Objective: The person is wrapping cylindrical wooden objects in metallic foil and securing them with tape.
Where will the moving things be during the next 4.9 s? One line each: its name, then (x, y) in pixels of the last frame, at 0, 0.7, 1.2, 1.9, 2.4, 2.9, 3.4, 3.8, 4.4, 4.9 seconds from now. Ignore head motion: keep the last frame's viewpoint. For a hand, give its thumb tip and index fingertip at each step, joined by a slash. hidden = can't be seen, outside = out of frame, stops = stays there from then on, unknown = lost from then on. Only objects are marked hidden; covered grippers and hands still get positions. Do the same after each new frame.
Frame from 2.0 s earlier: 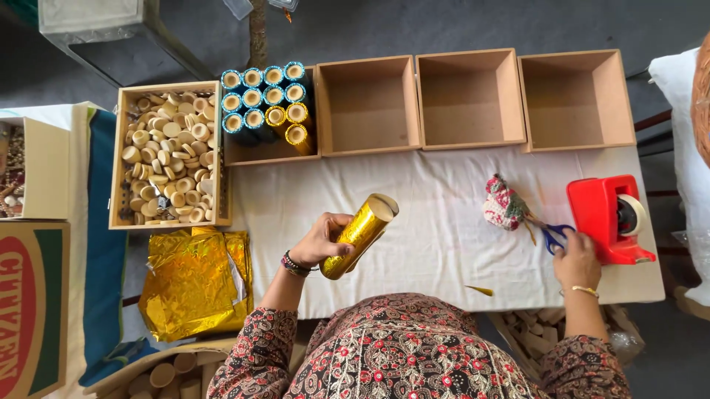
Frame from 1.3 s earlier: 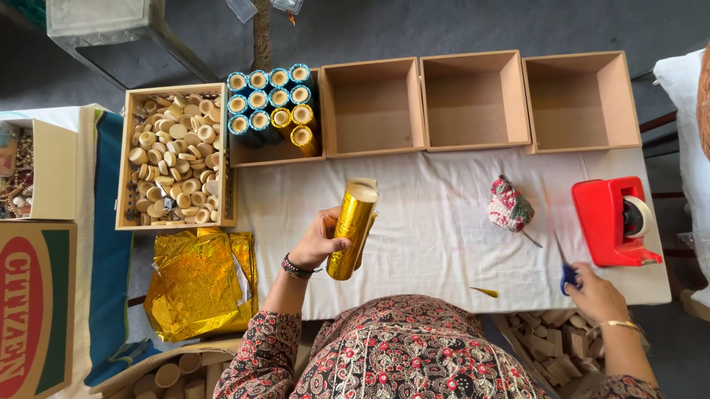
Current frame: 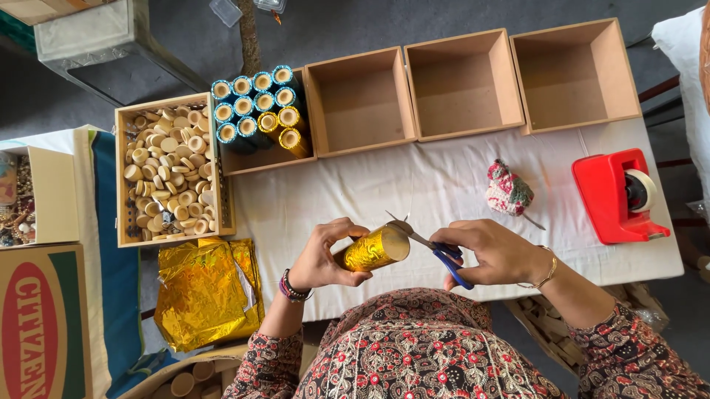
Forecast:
gold foil-wrapped cylinder: (373, 249) (373, 251) (365, 233) (385, 240) (384, 241) (365, 230) (369, 240) (369, 237) (346, 217) (366, 216)
blue-handled scissors: (434, 247) (433, 248) (454, 212) (460, 243) stops
small gold foil scrap: hidden hidden (392, 207) (409, 215) (411, 216) (409, 253) (407, 285) stops
left hand: (367, 275)/(368, 237) (368, 277)/(369, 238) (363, 262)/(360, 226) (378, 265)/(375, 230) (377, 266)/(375, 233) (368, 252)/(364, 223) (364, 256)/(376, 235) (369, 252)/(378, 229) (347, 229)/(357, 206) (366, 228)/(368, 202)
right hand: (442, 293)/(436, 253) (450, 276)/(434, 249) (450, 242)/(472, 222) (421, 219)/(414, 211) (422, 213)/(418, 208) (512, 221)/(506, 211) (400, 233)/(393, 216) (402, 225)/(399, 215) (426, 257)/(425, 253) (410, 248)/(421, 191)

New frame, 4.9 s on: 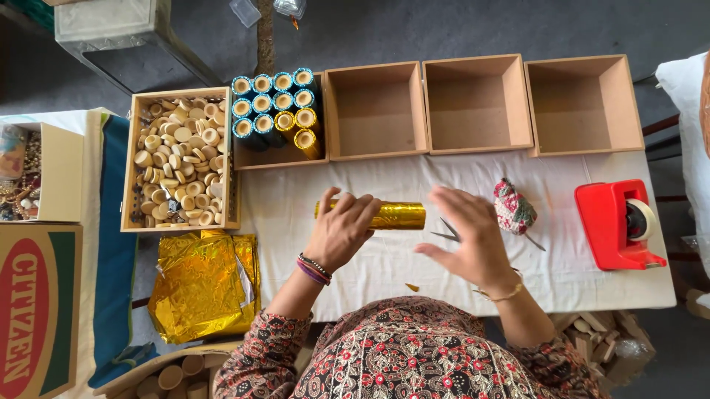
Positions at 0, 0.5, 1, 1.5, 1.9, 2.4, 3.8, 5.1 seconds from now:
gold foil-wrapped cylinder: (372, 215) (384, 220) (389, 229) (389, 206) (381, 218) (383, 223) (415, 232) (390, 230)
left hand: (370, 227)/(375, 201) (382, 228)/(402, 218) (388, 231)/(410, 237) (394, 235)/(353, 181) (391, 240)/(387, 213) (382, 226)/(387, 210) (404, 225)/(399, 222) (383, 226)/(382, 217)
right hand: (415, 248)/(430, 194) (402, 236)/(398, 212) (410, 240)/(388, 219) (401, 234)/(400, 200) (391, 245)/(389, 215) (387, 246)/(390, 214) (414, 251)/(421, 216) (391, 247)/(392, 229)

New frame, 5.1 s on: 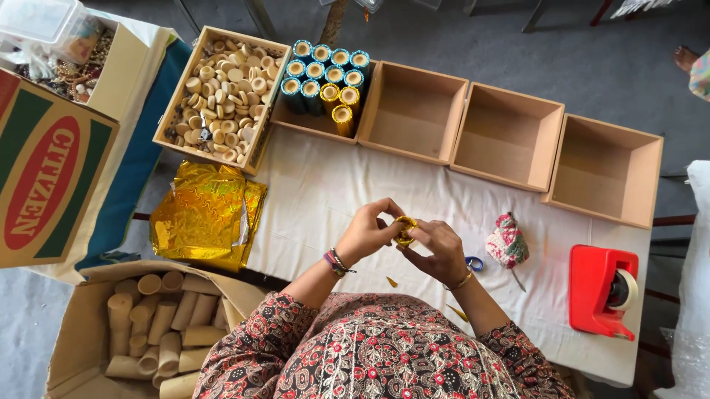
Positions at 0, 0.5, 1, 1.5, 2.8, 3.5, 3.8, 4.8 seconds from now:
gold foil-wrapped cylinder: (405, 232) (399, 229) (397, 230) (398, 213) (395, 221) (393, 221) (391, 219) (397, 218)
left hand: (400, 225)/(401, 218) (400, 228)/(402, 217) (398, 224)/(400, 220) (393, 234)/(393, 209) (386, 238)/(389, 215) (382, 243)/(383, 214) (384, 236)/(390, 217) (388, 233)/(384, 208)
right hand: (400, 248)/(410, 230) (399, 245)/(406, 223) (396, 247)/(402, 228) (395, 225)/(414, 207) (400, 224)/(400, 218) (395, 220)/(396, 211) (396, 221)/(395, 210) (409, 216)/(409, 207)

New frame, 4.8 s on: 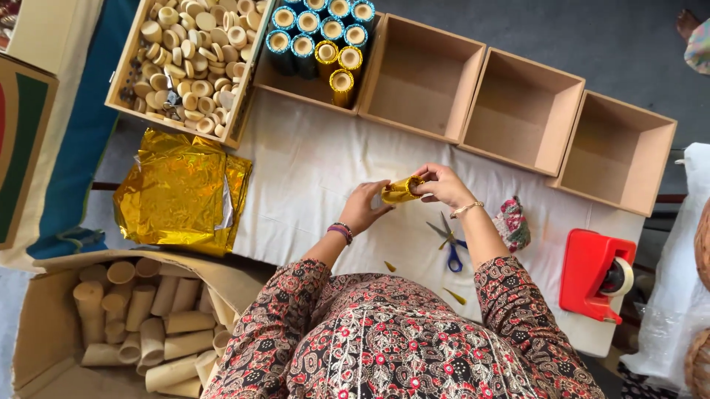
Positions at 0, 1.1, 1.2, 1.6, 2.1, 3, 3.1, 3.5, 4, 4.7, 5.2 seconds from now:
round wooden cap: hidden hidden hidden hidden hidden hidden hidden (288, 123) (409, 192) stops
left hand: (393, 207)/(388, 180) (387, 210)/(389, 190) (388, 210)/(389, 190) (391, 210)/(390, 184) (393, 213)/(389, 150) (202, 100)/(181, 83) (202, 101)/(188, 92) (283, 122)/(281, 115) (413, 189)/(407, 183) (405, 199)/(396, 176) (405, 217)/(407, 179)
right hand: (414, 189)/(414, 178) (410, 190)/(409, 182) (410, 191)/(408, 182) (409, 193)/(407, 184) (409, 198)/(406, 186) (408, 195)/(406, 184) (409, 194)/(407, 184) (409, 198)/(406, 184) (424, 196)/(420, 181) (416, 199)/(417, 189) (412, 210)/(413, 183)

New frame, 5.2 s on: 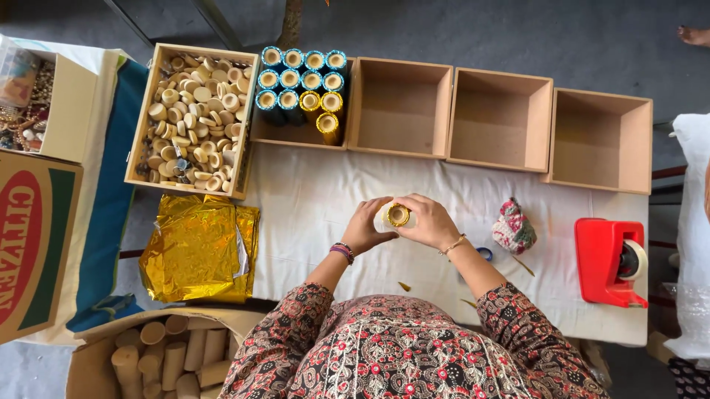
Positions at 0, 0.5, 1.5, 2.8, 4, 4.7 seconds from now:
gold foil-wrapped cylinder: (397, 216) (369, 179) (305, 113) (299, 121) stops
blue-handled scissors: (479, 254) (479, 254) (479, 254) (479, 254) (479, 238) (533, 268)
red and white patterned cloth: (513, 227) (513, 227) (513, 227) (513, 227) (484, 230) (378, 196)
round wooden cap: (398, 215) (369, 177) (306, 110) (298, 117) stops
bare wooden cylinder: hidden hidden hidden hidden (191, 347) (367, 209)
left hand: (395, 236)/(391, 200) (372, 201)/(368, 167) (316, 131)/(294, 123) (125, 260)/(93, 262) (170, 351)/(163, 349) (367, 208)/(370, 191)
right hand: (397, 228)/(395, 202) (376, 198)/(363, 169) (458, 201)/(470, 180) (464, 230)/(472, 211) (481, 242)/(482, 232) (378, 229)/(384, 197)

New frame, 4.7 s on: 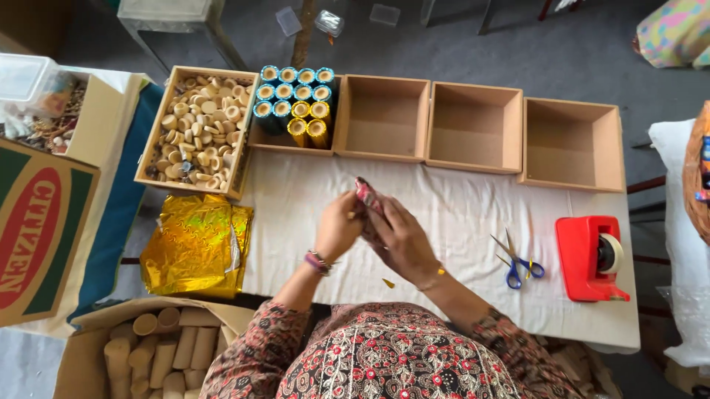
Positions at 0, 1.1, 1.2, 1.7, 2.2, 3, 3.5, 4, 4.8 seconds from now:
red and white patterned cloth: (369, 199) (393, 191) (385, 199) (377, 205) (380, 198) (403, 192) (408, 198) (397, 201) (407, 241)
bare wooden cylinder: (362, 216) (375, 202) (372, 199) (374, 196) (383, 197) (395, 226) (392, 219) (385, 220) (394, 214)
left hand: (362, 215)/(364, 199) (369, 193)/(379, 187) (365, 194)/(370, 179) (371, 199)/(370, 185) (367, 189)/(376, 192) (372, 188)/(388, 198) (391, 193)/(386, 201) (374, 192)/(384, 197) (373, 182)/(387, 191)
right hand: (371, 233)/(374, 199) (388, 218)/(388, 195) (380, 225)/(382, 200) (381, 235)/(382, 209) (382, 231)/(382, 204) (404, 202)/(403, 179) (401, 214)/(406, 185) (392, 223)/(391, 195) (408, 202)/(393, 188)

